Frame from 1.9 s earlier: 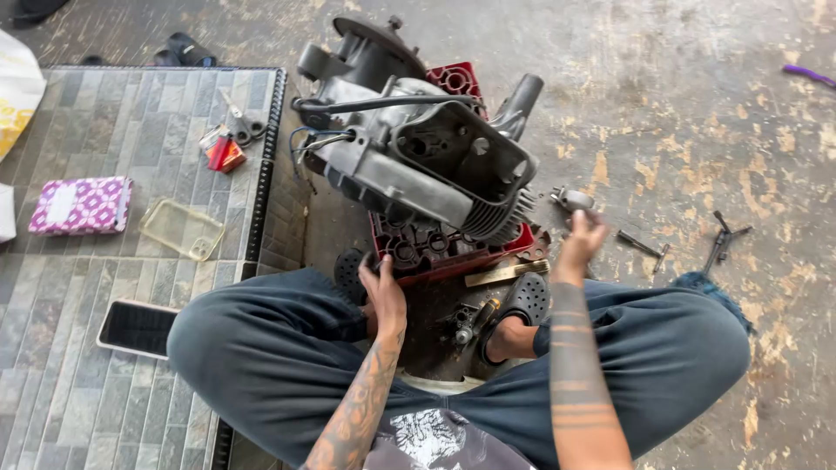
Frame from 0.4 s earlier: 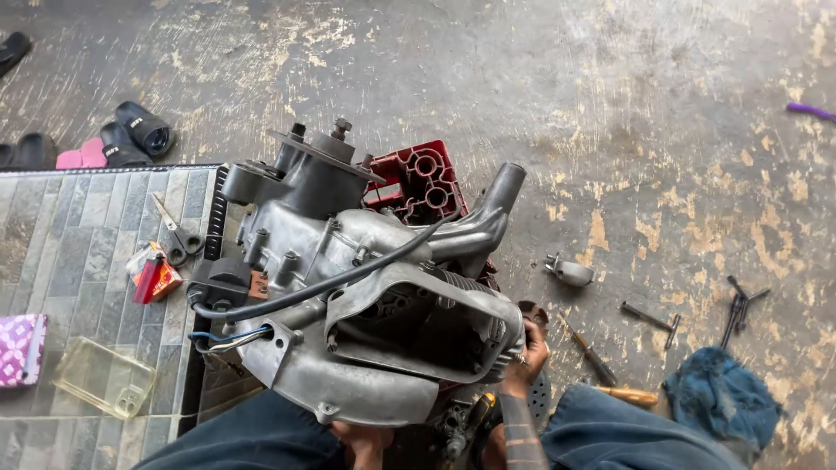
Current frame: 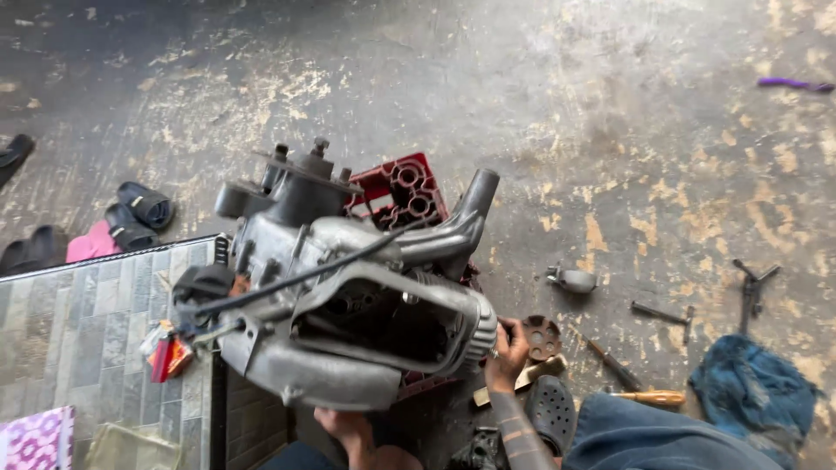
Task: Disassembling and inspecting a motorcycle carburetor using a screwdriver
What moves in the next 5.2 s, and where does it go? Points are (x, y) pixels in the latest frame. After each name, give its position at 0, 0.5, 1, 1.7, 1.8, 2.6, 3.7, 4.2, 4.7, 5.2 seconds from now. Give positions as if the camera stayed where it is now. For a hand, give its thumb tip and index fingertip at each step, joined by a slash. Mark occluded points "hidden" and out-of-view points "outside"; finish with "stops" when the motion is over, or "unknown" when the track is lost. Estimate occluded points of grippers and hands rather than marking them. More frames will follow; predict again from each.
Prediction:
red plastic crate: (411, 248) (399, 274) (373, 358) stops
grey scooter engine: (346, 287) (336, 217) (353, 272) hidden hidden hidden hidden hidden hidden hidden
wire brush with pale handle: (522, 379) (522, 379) (522, 379) (531, 389) (538, 391) (572, 388) stops
grey and yellow screwdriver: (508, 439) (508, 439) (508, 439) (508, 439) (508, 439) (503, 436) (558, 373) (566, 373) stops
left hand: (341, 372)/(342, 362) (324, 323)/(331, 311) (167, 391)/(190, 350) (217, 451)/(261, 422) (224, 454)/(269, 424) (246, 444)/(264, 410) outside/(445, 439) (448, 456)/(441, 427) (443, 451)/(436, 429) (450, 438)/(439, 421)
right hand: (499, 325)/(495, 323) (484, 273)/(480, 270) (559, 317)/(560, 312) (520, 398)/(511, 386) (525, 393)/(527, 391) (494, 413)/(523, 416) (566, 360)/(566, 351) (517, 396)/(523, 392) (521, 394)/(526, 392) (520, 380)/(517, 375)

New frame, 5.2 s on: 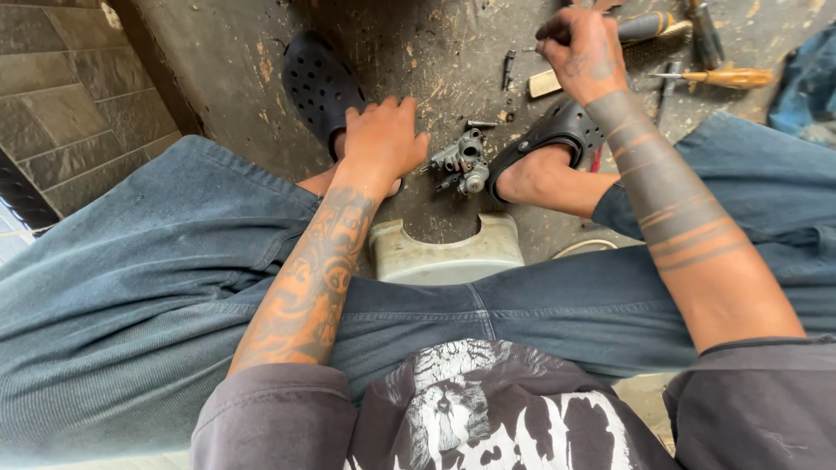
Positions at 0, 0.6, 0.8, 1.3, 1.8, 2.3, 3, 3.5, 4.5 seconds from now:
small metal screw: (538, 42) (524, 141) (488, 184) (478, 156) (465, 116) (460, 106) (472, 107) stops
left hand: (427, 133)/(410, 110) (535, 151)/(526, 109) (487, 182)/(485, 174) (475, 142)/(468, 128) (461, 107)/(462, 104) (454, 109)/(460, 93) (457, 114)/(466, 105) (455, 111)/(466, 102) (456, 119)/(460, 85)
right hand: (544, 43)/(541, 35) (549, 114)/(553, 92) (505, 150)/(502, 133) (482, 149)/(485, 134) (470, 115)/(479, 109) (470, 111)/(471, 93) (473, 106)/(472, 96) (475, 112)/(472, 93) (475, 111)/(469, 79)

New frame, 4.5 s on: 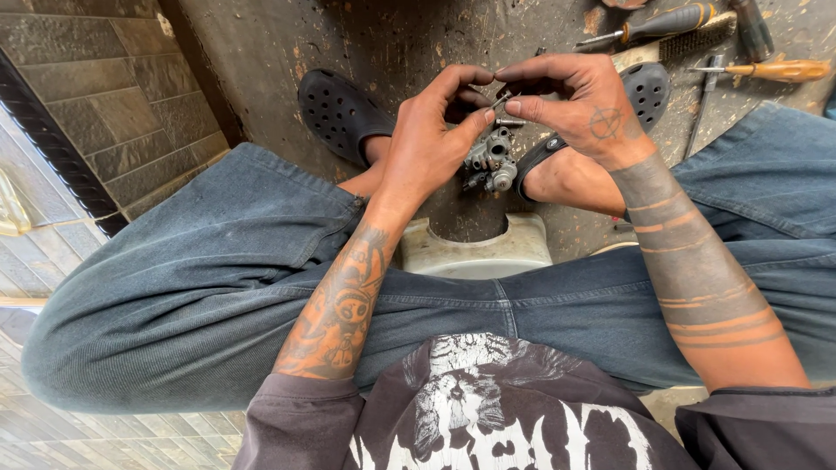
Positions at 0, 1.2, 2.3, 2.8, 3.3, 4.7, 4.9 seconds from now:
left hand: (488, 115)/(493, 81) (482, 122)/(480, 98) (474, 157)/(463, 133) (461, 159)/(462, 124) (465, 163)/(467, 124) (469, 156)/(467, 128) (470, 155)/(467, 128)
right hand: (507, 107)/(501, 75) (584, 52)/(580, 42) (541, 95)/(569, 100) (544, 103)/(561, 87) (540, 104)/(551, 96) (537, 97)/(539, 85) (538, 101)/(538, 88)

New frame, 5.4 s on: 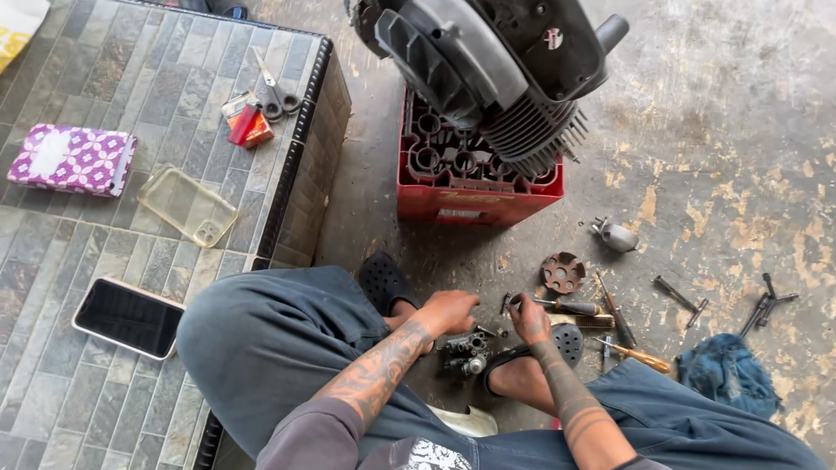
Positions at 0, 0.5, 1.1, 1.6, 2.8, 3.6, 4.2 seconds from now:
left hand: (473, 320)/(476, 306) (507, 294)/(515, 272) (507, 281)/(514, 271) (500, 281)/(508, 272) (500, 272)/(505, 265) (495, 271)/(502, 266) (503, 277)/(505, 269)
right hand: (509, 307)/(512, 302) (517, 283)/(517, 280) (511, 277)/(504, 272) (505, 278)/(503, 275) (516, 271)/(520, 264) (509, 274)/(514, 271) (504, 274)/(503, 267)

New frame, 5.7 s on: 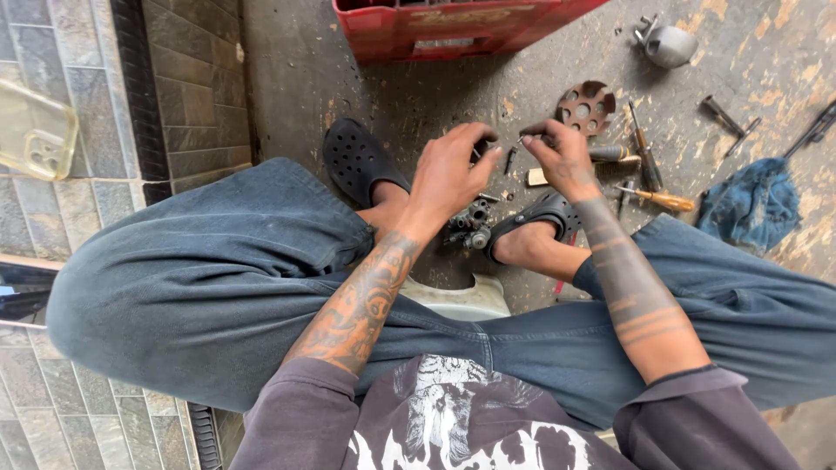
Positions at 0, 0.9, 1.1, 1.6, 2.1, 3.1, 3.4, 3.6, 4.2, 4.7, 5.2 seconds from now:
metal carburetor: (468, 225) (468, 225) (468, 225) (469, 236) (461, 237) (591, 183) (529, 230) (531, 232) (544, 233) (520, 211) (499, 185)
small metal screw: (521, 140) (519, 175) hidden hidden hidden hidden hidden hidden hidden hidden (639, 198)
left hand: (501, 150)/(495, 137) (481, 187)/(481, 169) (486, 193)/(486, 168) (485, 194)/(483, 170) (478, 195)/(481, 170) (515, 234)/(506, 101) (523, 270)/(506, 142) (515, 260)/(507, 142) (516, 290)/(539, 151) (494, 235)/(510, 152) (482, 226)/(491, 120)
right hand: (525, 139)/(522, 131) (517, 181)/(520, 170) (488, 189)/(496, 174) (494, 246)/(482, 214) (489, 257)/(475, 219) (551, 236)/(633, 142) (496, 263)/(559, 183) (504, 265)/(571, 191) (521, 276)/(578, 190) (522, 282)/(568, 164) (662, 192)/(636, 189)

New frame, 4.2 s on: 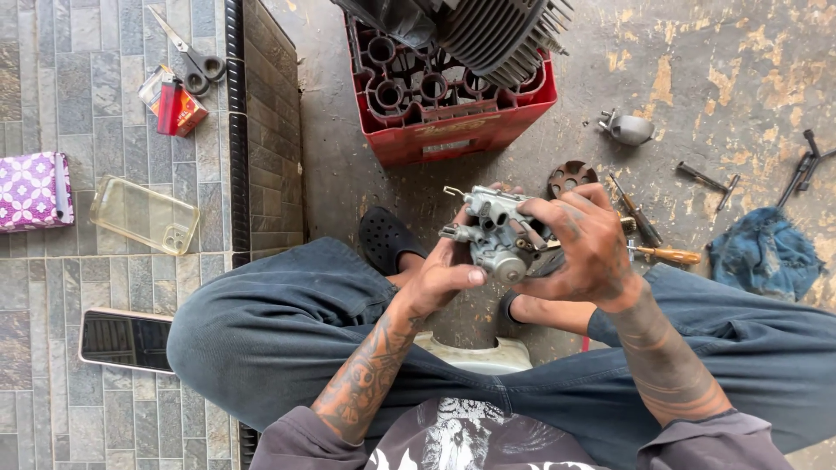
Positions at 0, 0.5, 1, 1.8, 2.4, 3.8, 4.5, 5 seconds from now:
metal carburetor: (496, 232) (482, 226) (467, 212) (469, 213) (446, 199) (458, 206) (469, 219) (462, 209)
small metal screw: hidden hidden (576, 212) (546, 201) (536, 192) (523, 216) (498, 240) (480, 242)
left hand: (489, 281)/(497, 188) (477, 254)/(487, 199) (463, 243)/(466, 176) (488, 255)/(480, 199) (452, 218)/(455, 174) (447, 214)/(459, 178) (465, 214)/(486, 195) (467, 213)/(490, 201)
right hand: (496, 276)/(519, 205) (496, 279)/(510, 189) (590, 206)/(571, 206) (567, 200)/(551, 199) (550, 187)/(529, 181) (532, 228)/(533, 216) (494, 243)/(494, 230) (484, 240)/(486, 231)

